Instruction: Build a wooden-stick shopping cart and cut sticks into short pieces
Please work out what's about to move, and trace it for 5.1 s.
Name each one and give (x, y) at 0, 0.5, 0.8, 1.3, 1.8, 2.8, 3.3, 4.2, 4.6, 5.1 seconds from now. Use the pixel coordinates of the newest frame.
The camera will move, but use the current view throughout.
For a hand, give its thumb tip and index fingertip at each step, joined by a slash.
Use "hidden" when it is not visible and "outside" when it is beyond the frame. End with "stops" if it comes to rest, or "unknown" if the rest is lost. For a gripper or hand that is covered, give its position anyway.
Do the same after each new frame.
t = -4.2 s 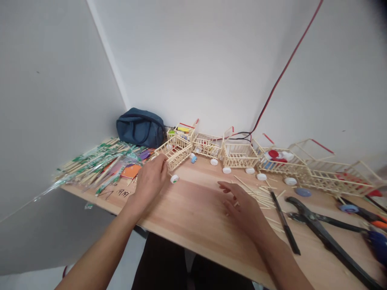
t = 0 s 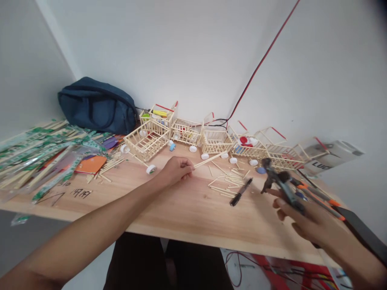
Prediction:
black cutting pliers: (285, 190) (271, 195) (261, 199) (236, 190) (220, 182) (208, 175) (212, 174) (211, 176) stops
long wooden stick: (209, 160) (202, 167) (200, 167) (209, 148) (212, 139) (215, 150) (218, 152) (220, 153) (221, 156) (221, 158)
long wooden stick: (209, 161) (202, 169) stops
left hand: (194, 169)/(192, 172) (184, 167)/(186, 174) (184, 166)/(185, 173) (197, 162)/(196, 166) (197, 156)/(194, 160) (198, 162)/(192, 163) (202, 162)/(200, 165) (201, 164)/(201, 170) (200, 167)/(199, 173) (199, 168)/(199, 175)

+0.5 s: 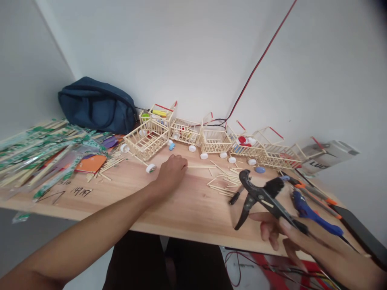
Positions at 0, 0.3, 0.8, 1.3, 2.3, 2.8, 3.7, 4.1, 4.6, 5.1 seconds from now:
black cutting pliers: (268, 193) (258, 197) (233, 188) (218, 180) (206, 173) (210, 172) (209, 175) (210, 176) (210, 177) (208, 182)
long wooden stick: (201, 166) (199, 166) (207, 147) (210, 138) (214, 149) (216, 151) (218, 152) (219, 155) (220, 157) (216, 163)
long wooden stick: (201, 168) (182, 169) stops
left hand: (184, 167)/(185, 173) (183, 165)/(184, 172) (195, 161)/(195, 165) (196, 155)/(192, 159) (197, 160)/(191, 162) (200, 161)/(199, 164) (200, 163)/(199, 168) (198, 166)/(198, 172) (198, 167)/(198, 173) (196, 173)/(193, 180)

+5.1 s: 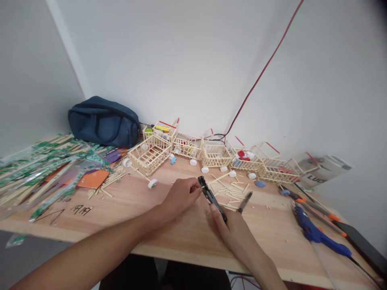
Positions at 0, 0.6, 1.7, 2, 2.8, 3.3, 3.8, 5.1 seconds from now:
black cutting pliers: (212, 198) (211, 200) (215, 206) (215, 206) (214, 200) (215, 200) (214, 200) (267, 175)
long wooden stick: (219, 179) (218, 180) (219, 185) (218, 185) (218, 179) (217, 179) (214, 179) (208, 174)
left hand: (200, 189)/(197, 196) (203, 190)/(195, 198) (207, 196)/(199, 204) (208, 196)/(200, 204) (207, 193)/(202, 200) (206, 193)/(201, 201) (205, 195)/(203, 202) (179, 172)/(183, 173)
right hand: (212, 206)/(210, 213) (211, 207)/(205, 207) (214, 214)/(210, 218) (214, 213)/(209, 217) (213, 209)/(212, 219) (215, 209)/(209, 211) (214, 209)/(210, 212) (279, 176)/(252, 182)

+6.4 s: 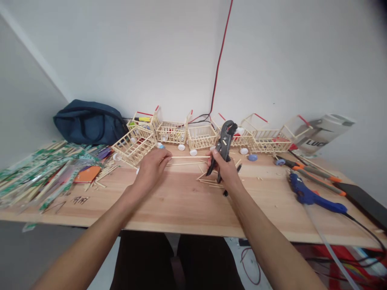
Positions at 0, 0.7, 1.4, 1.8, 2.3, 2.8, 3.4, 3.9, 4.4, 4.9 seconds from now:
black cutting pliers: (223, 148) (201, 154) (197, 155) (201, 153) (213, 149) (227, 149) (222, 149) (197, 158) stops
long wooden stick: (189, 157) (179, 152) (177, 154) (176, 158) (180, 161) (183, 156) (163, 141) (172, 153) (174, 158) (175, 157)
long wooden stick: (187, 164) (187, 164) (187, 164) (187, 164) (187, 164) (199, 156) (199, 144) (177, 150) (178, 155) (179, 154)
left hand: (170, 158)/(171, 161) (177, 141)/(176, 140) (182, 149)/(182, 152) (179, 149)/(184, 150) (175, 165)/(177, 165) (182, 163)/(182, 167) (163, 144)/(170, 142) (172, 145)/(177, 147) (175, 148)/(176, 153) (175, 149)/(176, 154)
right hand: (213, 150)/(209, 156) (191, 164)/(192, 166) (186, 167)/(188, 170) (201, 156)/(194, 165) (213, 149)/(204, 158) (220, 147)/(212, 150) (207, 157)/(208, 155) (184, 171)/(186, 171) (181, 176)/(184, 176) (181, 174)/(186, 174)

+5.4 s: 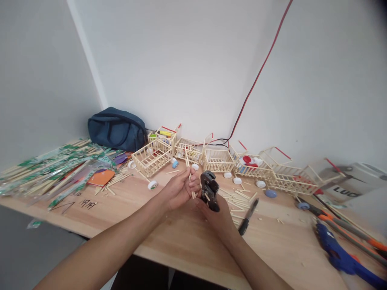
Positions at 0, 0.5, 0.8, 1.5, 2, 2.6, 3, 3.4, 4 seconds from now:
black cutting pliers: (209, 190) (205, 193) (207, 191) (207, 191) (231, 176) (244, 177) (241, 177) (242, 175) (266, 182)
long wooden stick: (189, 174) (189, 173) (189, 173) (190, 177) (204, 175) (212, 199) (210, 201) (209, 200) (229, 192)
long wooden stick: (191, 173) (190, 170) (191, 170) (191, 173) (210, 169) (214, 200) (211, 203) (210, 202) (230, 195)
left hand: (191, 167)/(193, 173) (194, 165)/(192, 175) (196, 167)/(195, 174) (196, 169)/(196, 175) (210, 181)/(207, 190) (220, 193)/(222, 206) (219, 195)/(220, 207) (219, 195)/(222, 206) (222, 205)/(222, 211)
right hand: (195, 199)/(199, 200) (197, 199)/(198, 203) (196, 200)/(198, 204) (194, 200)/(197, 201) (218, 183)/(215, 181) (222, 182)/(223, 189) (221, 183)/(221, 190) (223, 182)/(225, 189) (245, 179)/(248, 184)

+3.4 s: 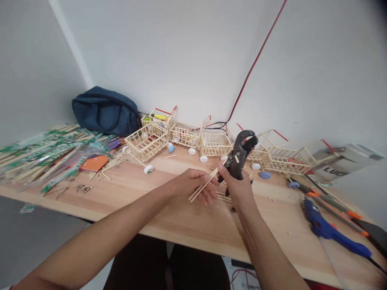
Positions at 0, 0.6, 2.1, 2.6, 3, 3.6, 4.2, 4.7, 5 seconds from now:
black cutting pliers: (238, 157) (262, 163) (260, 161) (238, 161) (235, 157) (219, 173) (211, 170) stops
long wooden stick: (205, 181) (224, 173) (224, 177) (204, 183) (198, 158) (198, 149) (197, 155) stops
long wooden stick: (206, 183) (226, 176) (225, 179) (205, 185) (199, 159) (200, 149) (199, 155) stops
left hand: (215, 176)/(218, 187) (218, 185)/(217, 191) (219, 187)/(210, 187) (215, 175)/(216, 188) (201, 159)/(200, 170) (190, 156)/(191, 166) (186, 163)/(187, 165) stops
right hand: (219, 164)/(221, 171) (241, 160)/(243, 165) (238, 162)/(239, 167) (216, 166)/(216, 176) (224, 164)/(218, 168) (220, 173)/(210, 185) (212, 169)/(205, 184) stops

